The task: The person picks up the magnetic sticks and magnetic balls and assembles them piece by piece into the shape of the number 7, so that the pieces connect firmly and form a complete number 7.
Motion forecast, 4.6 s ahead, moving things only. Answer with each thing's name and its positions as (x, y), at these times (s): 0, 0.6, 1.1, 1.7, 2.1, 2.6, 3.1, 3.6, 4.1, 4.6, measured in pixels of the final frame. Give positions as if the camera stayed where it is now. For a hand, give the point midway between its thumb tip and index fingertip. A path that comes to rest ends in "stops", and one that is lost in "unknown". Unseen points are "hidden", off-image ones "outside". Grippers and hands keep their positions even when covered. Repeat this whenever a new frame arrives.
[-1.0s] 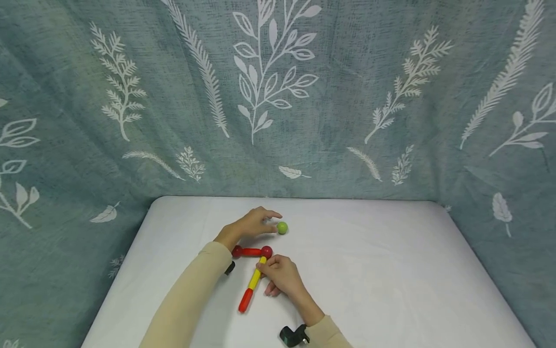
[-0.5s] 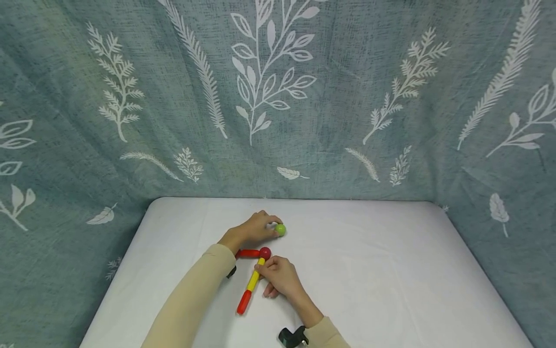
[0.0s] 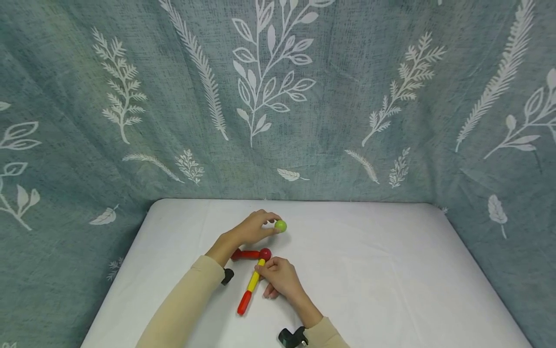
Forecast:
green magnetic ball: (281, 226) (260, 248) (238, 291) (233, 321) (236, 320) (237, 321) (250, 310) (284, 293) (294, 287) (295, 287)
red and yellow magnetic stick-and-ball assembly: (256, 275) (257, 274) (257, 275) (257, 274) (257, 274) (257, 274) (271, 267) (299, 253) (307, 251) (308, 250)
left hand: (287, 225) (267, 246) (245, 287) (240, 316) (242, 317) (242, 316) (257, 307) (289, 290) (300, 286) (301, 286)
right hand: (266, 265) (266, 265) (266, 265) (266, 266) (266, 265) (266, 264) (280, 258) (307, 246) (315, 243) (316, 242)

